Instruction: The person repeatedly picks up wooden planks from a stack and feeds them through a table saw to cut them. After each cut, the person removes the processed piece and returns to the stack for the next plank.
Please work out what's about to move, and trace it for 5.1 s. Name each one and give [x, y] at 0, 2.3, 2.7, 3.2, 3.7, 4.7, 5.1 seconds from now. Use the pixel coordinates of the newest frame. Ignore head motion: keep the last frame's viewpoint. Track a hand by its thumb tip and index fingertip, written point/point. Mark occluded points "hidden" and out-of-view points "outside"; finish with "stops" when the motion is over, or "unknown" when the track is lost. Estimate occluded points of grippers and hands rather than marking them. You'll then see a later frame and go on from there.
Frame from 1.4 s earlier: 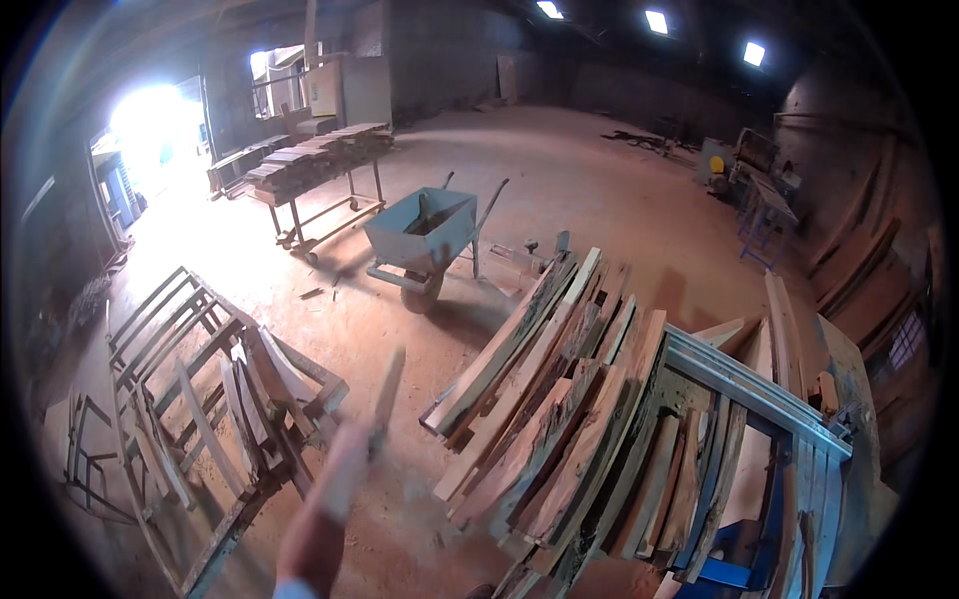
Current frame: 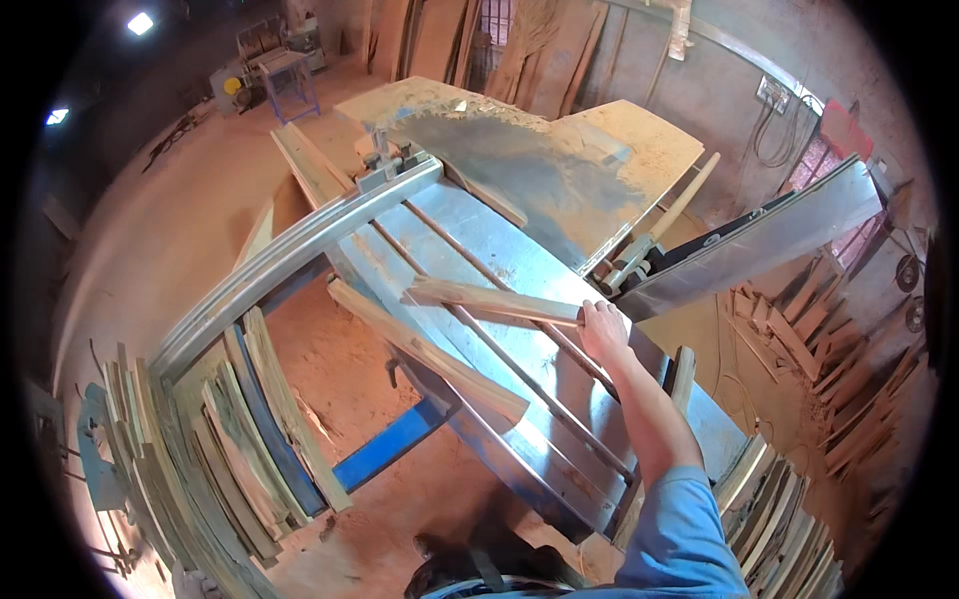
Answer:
long wooden plank with rough bark edge: hidden hidden hidden [140, 516] [140, 516] [112, 488] [157, 440]
left hand: [192, 574]/[195, 574] [386, 465]/[387, 449] outside outside [248, 534]/[224, 529] [245, 553]/[240, 543] [274, 451]/[277, 450]
right hand: [577, 330]/[585, 313] [690, 567]/[710, 563] [599, 496]/[594, 492] [510, 448]/[505, 444] [493, 453]/[491, 443] [484, 466]/[480, 457] [351, 520]/[342, 480]

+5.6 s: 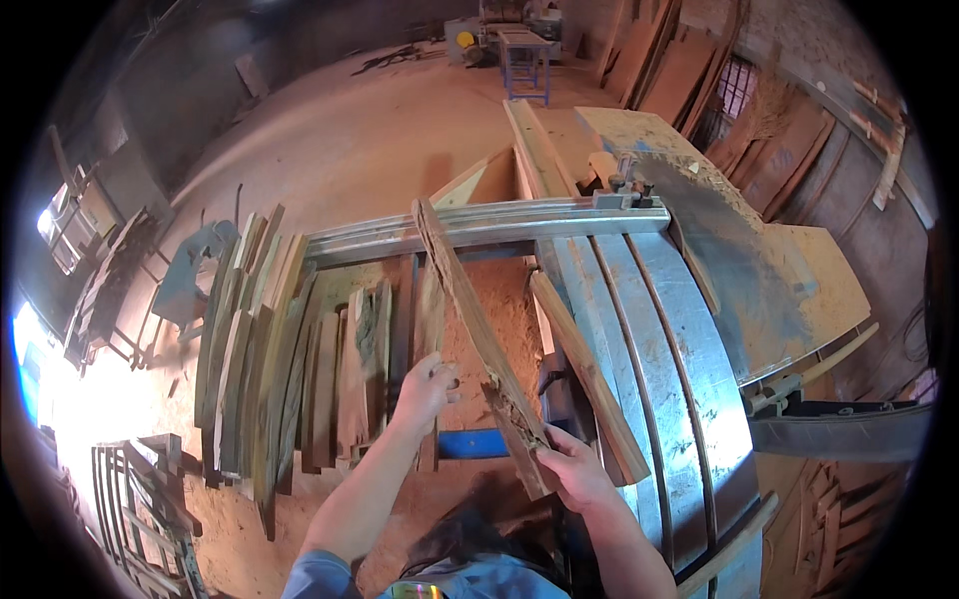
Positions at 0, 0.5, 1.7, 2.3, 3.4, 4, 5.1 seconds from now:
long wooden plank with rough bark edge: [481, 344] [532, 283] [612, 266] [613, 232] [666, 278] [605, 279] [612, 322]
short tapered wood piece: hidden hidden hidden hidden [715, 281] [698, 460] [694, 469]
left hand: [451, 364]/[453, 365] [469, 270]/[480, 280] [533, 285]/[597, 293] [556, 309]/[615, 330] [615, 403]/[640, 398] [567, 334]/[593, 340] [501, 265]/[532, 287]
right hand: [538, 450]/[528, 426] [621, 421]/[602, 419] [625, 532]/[645, 493] [638, 338]/[653, 317] [721, 241]/[703, 264] [691, 464]/[703, 469] [599, 507]/[612, 488]

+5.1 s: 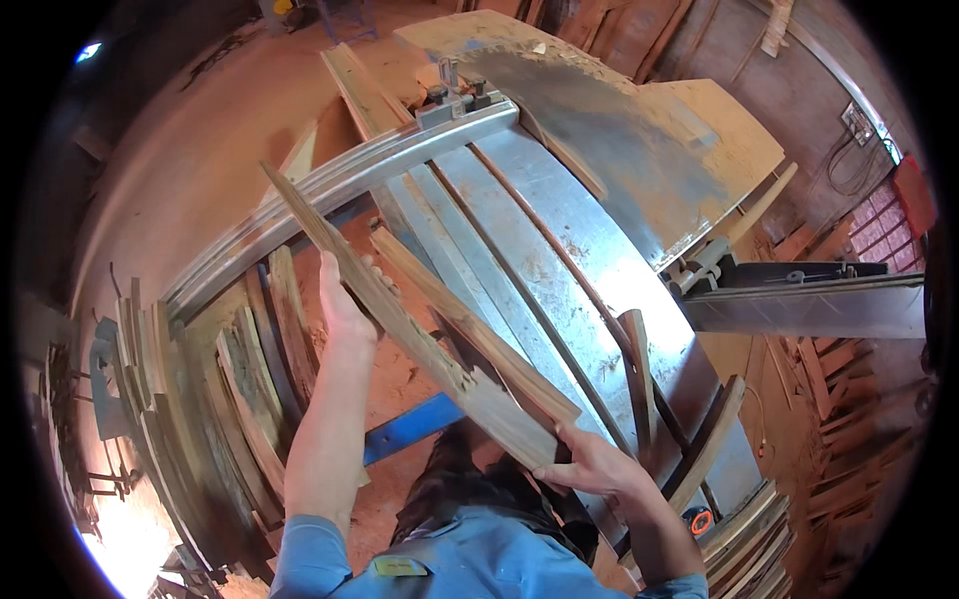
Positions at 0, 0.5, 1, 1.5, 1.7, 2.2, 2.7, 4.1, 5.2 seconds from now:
long wooden plank with rough bark edge: [405, 329] [388, 271] [388, 278] [366, 250] [378, 226] [421, 200] [418, 196] [402, 194] [420, 206]
metal sliding saw table with fence: [542, 277] [542, 277] [542, 277] [554, 286] [538, 278] [552, 276] [546, 269] [537, 254] [529, 241]
left hand: [321, 252]/[366, 259] [349, 242]/[396, 239] [360, 257]/[397, 268] [345, 241]/[380, 264] [358, 255]/[366, 270] [373, 250]/[358, 219] [386, 222]/[378, 196] [427, 203]/[417, 196] [443, 211]/[433, 197]
right hand: [537, 472]/[549, 438] [507, 470]/[515, 440] [513, 480]/[533, 429] [435, 458]/[436, 429] [415, 449]/[417, 419] [410, 436]/[418, 409] [406, 438]/[415, 410] [413, 441]/[418, 416] [425, 448]/[425, 416]

